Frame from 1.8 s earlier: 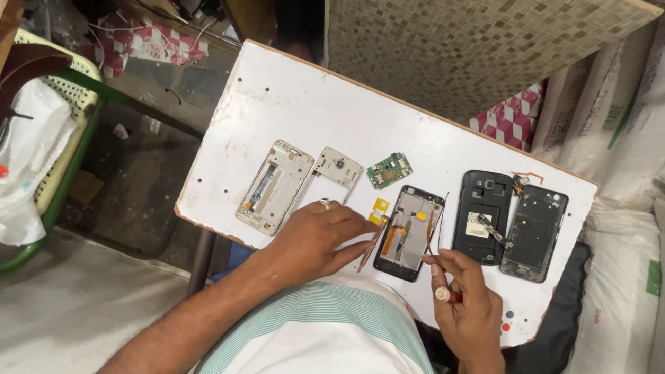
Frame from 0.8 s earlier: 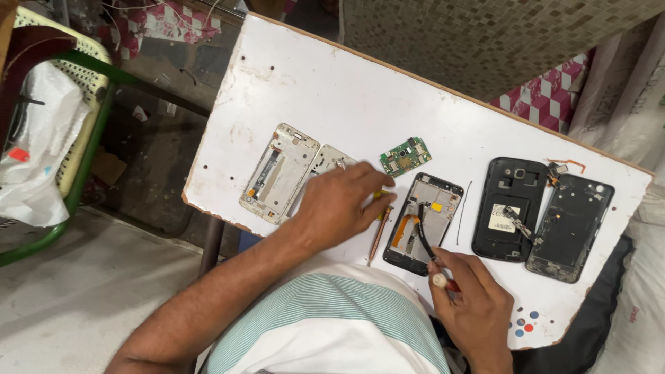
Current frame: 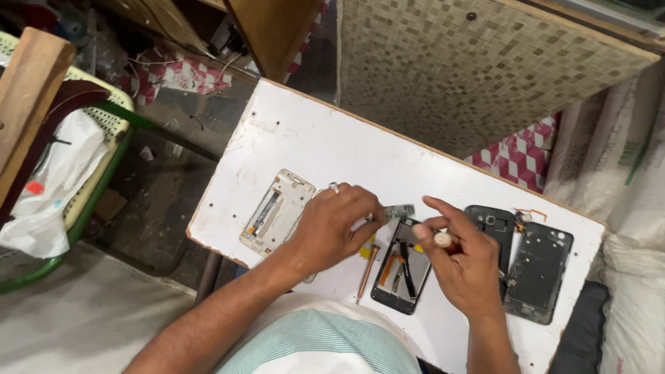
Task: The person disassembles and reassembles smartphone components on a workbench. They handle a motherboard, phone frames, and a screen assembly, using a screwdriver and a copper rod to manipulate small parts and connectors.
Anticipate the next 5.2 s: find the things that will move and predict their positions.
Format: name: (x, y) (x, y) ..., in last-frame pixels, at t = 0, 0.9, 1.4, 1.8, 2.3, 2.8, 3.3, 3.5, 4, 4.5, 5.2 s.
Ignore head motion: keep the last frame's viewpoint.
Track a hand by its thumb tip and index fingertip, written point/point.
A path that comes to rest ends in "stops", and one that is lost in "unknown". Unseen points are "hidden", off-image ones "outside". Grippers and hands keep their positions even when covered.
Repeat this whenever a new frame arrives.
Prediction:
green phone motherboard: (395, 212) (377, 231) (374, 232) (371, 240) (362, 233) (367, 226) (365, 232) (364, 231) (372, 222) (377, 228) (387, 227)
red screwdriver with cream cap: (446, 241) (434, 240) (430, 239) (423, 243) (425, 244) (419, 246) (417, 254) (415, 253) (423, 244) (413, 248) (437, 246)
left hand: (376, 226)/(376, 221) (354, 239)/(360, 217) (346, 233)/(355, 214) (362, 250)/(368, 230) (350, 234)/(354, 205) (348, 225)/(359, 215) (346, 225)/(359, 223) (345, 225)/(358, 222) (344, 226)/(360, 213) (352, 233)/(361, 229) (332, 217)/(341, 205)
right hand: (418, 230)/(428, 202) (400, 235)/(396, 205) (396, 234)/(388, 217) (385, 240)/(383, 225) (389, 236)/(382, 223) (382, 243)/(383, 240) (374, 266)/(379, 251) (375, 263)/(379, 248) (387, 241)/(387, 239) (379, 252)/(378, 239) (395, 246)/(408, 204)

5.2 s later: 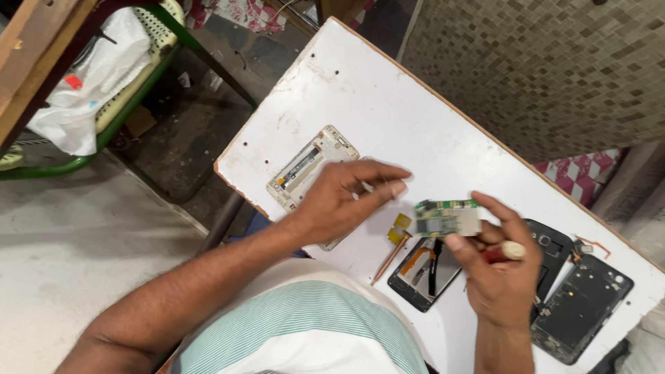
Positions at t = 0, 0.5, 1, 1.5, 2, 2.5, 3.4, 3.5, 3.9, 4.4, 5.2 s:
green phone motherboard: (447, 218) (497, 214) (526, 208) (523, 207) (523, 211) (523, 207) (536, 209) (535, 211) (532, 209) (535, 210) (522, 212)
red screwdriver with cream cap: (501, 253) (547, 260) (571, 260) (569, 261) (568, 263) (570, 259) (580, 263) (578, 263) (574, 264) (579, 265) (567, 266)
phone screen assembly with white back: (311, 168) (323, 171) (353, 141) (352, 143) (352, 143) (352, 143) (344, 144) (333, 145) (325, 142) (322, 137) (327, 147)
white phone midframe: (344, 206) (355, 207) (387, 178) (378, 175) stops
yellow-taped metal shield: (399, 230) (399, 230) (399, 230) (403, 236) (392, 246) stops
left hand: (395, 192)/(404, 181) (329, 260)/(345, 197) (366, 229)/(382, 170) (396, 258)/(406, 229) (375, 184)/(382, 165) (387, 186)/(388, 177) (355, 176)/(350, 133) (346, 175)/(340, 131) (326, 163)/(303, 128) (327, 166)/(300, 120) (309, 179)/(319, 159)
right hand: (452, 241)/(476, 200) (498, 235)/(528, 202) (526, 227)/(561, 199) (520, 228)/(555, 201) (521, 226)/(557, 197) (522, 227)/(562, 196) (534, 229)/(576, 201) (534, 227)/(575, 199) (528, 228)/(566, 203) (533, 227)/(571, 204) (521, 230)/(562, 203)

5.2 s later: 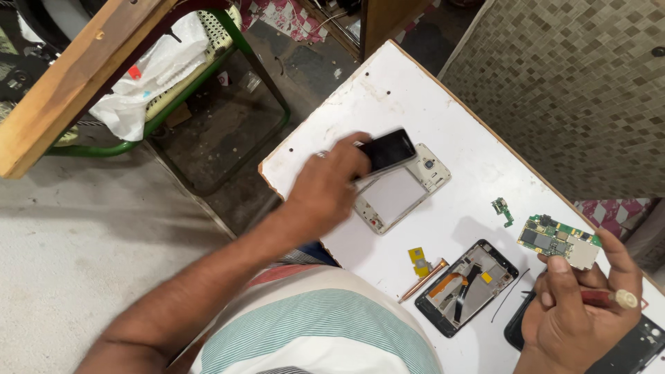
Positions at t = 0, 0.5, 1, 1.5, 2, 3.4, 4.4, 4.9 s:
green phone motherboard: (559, 241) (563, 242) (565, 245) (563, 240) (527, 237) (481, 243) (481, 244) (487, 242)
red screwdriver with cream cap: (602, 298) (607, 300) (609, 302) (607, 298) (575, 287) (532, 283) (530, 292) (537, 291)
phone screen assembly with white back: (374, 156) (394, 192) (374, 179) (372, 150) (373, 133) (361, 141) stops
white phone midframe: (400, 188) (400, 188) (390, 178) stops
wooden plank: (79, 77) (79, 77) (79, 77) (79, 77) (79, 77) (79, 77) (79, 77) (179, 42)
left hand: (349, 184)/(363, 167) (397, 235)/(398, 161) (371, 216)/(377, 151) (367, 183)/(360, 125) (371, 159)/(369, 127) (463, 259)/(478, 218) (441, 204)/(450, 180) (295, 125)/(285, 116)
right hand: (557, 258)/(601, 237) (564, 259)/(605, 235) (566, 261)/(607, 237) (560, 257)/(597, 240) (528, 255)/(564, 226) (477, 265)/(508, 240) (478, 265)/(510, 235) (488, 266)/(516, 237)

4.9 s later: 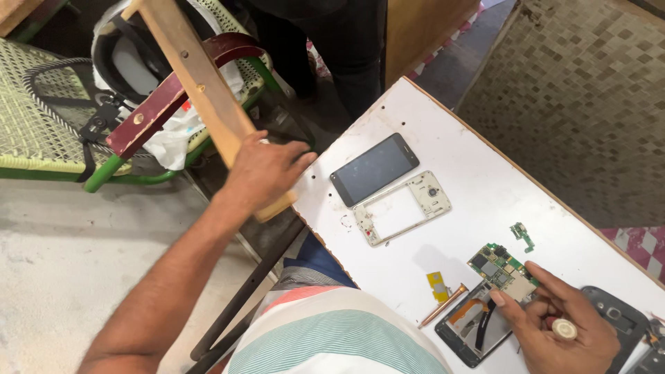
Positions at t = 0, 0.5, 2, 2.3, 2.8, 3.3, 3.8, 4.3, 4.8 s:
green phone motherboard: (503, 272) (501, 273) (474, 266) (477, 269) (476, 271) (475, 282) (571, 269) outside (649, 276)
red screwdriver with cream cap: (558, 326) (556, 325) (535, 319) (545, 318) (550, 316) (537, 326) (622, 341) outside outside
copper rod tool: (443, 305) (443, 305) (443, 305) (443, 305) (443, 305) (443, 305) (443, 305) (445, 284) (394, 261)
black phone chassis with orange ribbon: (481, 321) (481, 321) (481, 321) (481, 321) (481, 321) (481, 321) (481, 321) (478, 301) (474, 304)
wooden plank: (212, 99) (164, 126) (208, 144) stops
left hand: (311, 159)/(304, 151) (301, 199)/(302, 178) (457, 252)/(464, 266) (459, 259)/(466, 275) (451, 253)/(466, 277) (456, 257)/(461, 286) (460, 284)/(465, 265) (452, 294)/(460, 276) (390, 226)/(392, 214)
right hand: (504, 297)/(533, 268) (528, 310)/(528, 265) (488, 299)/(487, 286) (502, 295)/(495, 282) (505, 296)/(510, 272) (484, 310)/(501, 266) (564, 300)/(600, 276) outside (650, 313)/(659, 296)

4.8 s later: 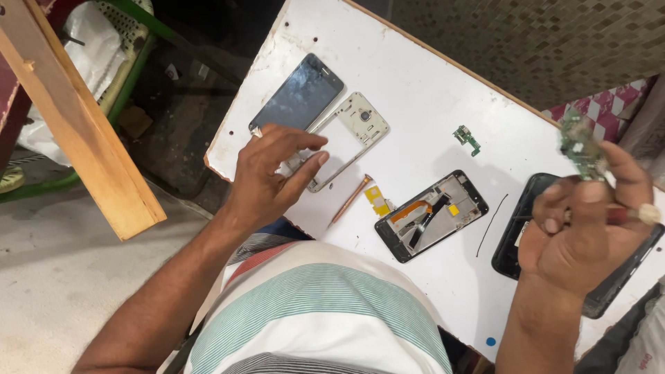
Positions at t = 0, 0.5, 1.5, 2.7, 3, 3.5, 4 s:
green phone motherboard: (582, 145) (432, 168) (404, 171) (404, 171) (407, 177) (439, 164) (441, 163)
red screwdriver with cream cap: (618, 215) (470, 206) (453, 214) (436, 202) (429, 198) (455, 182) (489, 196)
white phone midframe: (342, 139) (342, 139) (329, 143) (341, 154) stops
black phone chassis with orange ribbon: (431, 216) (431, 216) (420, 221) (427, 241) stops
left hand: (323, 161)/(323, 147) (335, 222)/(329, 191) (332, 215)/(337, 195) (333, 220)/(333, 200) (333, 215)/(331, 202) (328, 209)/(332, 196) (345, 209)/(341, 177)
right hand: (584, 181)/(592, 162) (429, 193)/(452, 156) (435, 216)/(442, 202) (421, 197)/(425, 187) (414, 197)/(428, 168) (436, 184)/(453, 162) (459, 173)/(479, 156)

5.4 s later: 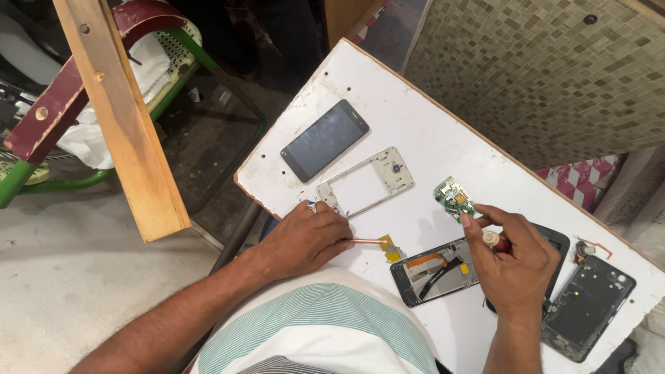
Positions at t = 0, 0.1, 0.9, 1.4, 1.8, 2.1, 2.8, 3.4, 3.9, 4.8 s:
red screwdriver with cream cap: (497, 241) (492, 243) (481, 259) (480, 261) (456, 257) (451, 258) (481, 335) (475, 333) (601, 361) (450, 287)
copper rod tool: (363, 241) (368, 235) (431, 230) (431, 233) (424, 231) (433, 228) (512, 282) (484, 266) stops
black phone chassis with orange ribbon: (441, 271) (441, 271) (441, 271) (441, 271) (441, 271) (441, 271) (459, 256) (452, 243) stops
left hand: (351, 248)/(348, 241) (353, 244)/(350, 235) (377, 205)/(401, 207) (384, 217)/(392, 213) (380, 218)/(385, 215) (382, 220)/(387, 211) (423, 297)/(438, 273) (429, 288)/(440, 257) (425, 280)/(434, 254) (431, 256)/(441, 241)
right hand: (464, 216)/(479, 203) (461, 218)/(475, 205) (445, 243)/(445, 229) (443, 243)/(442, 230) (422, 245)/(420, 232) (431, 241)/(432, 225) (476, 304)/(489, 295) (460, 309)/(479, 298) (567, 326)/(610, 329) (439, 274)/(452, 270)

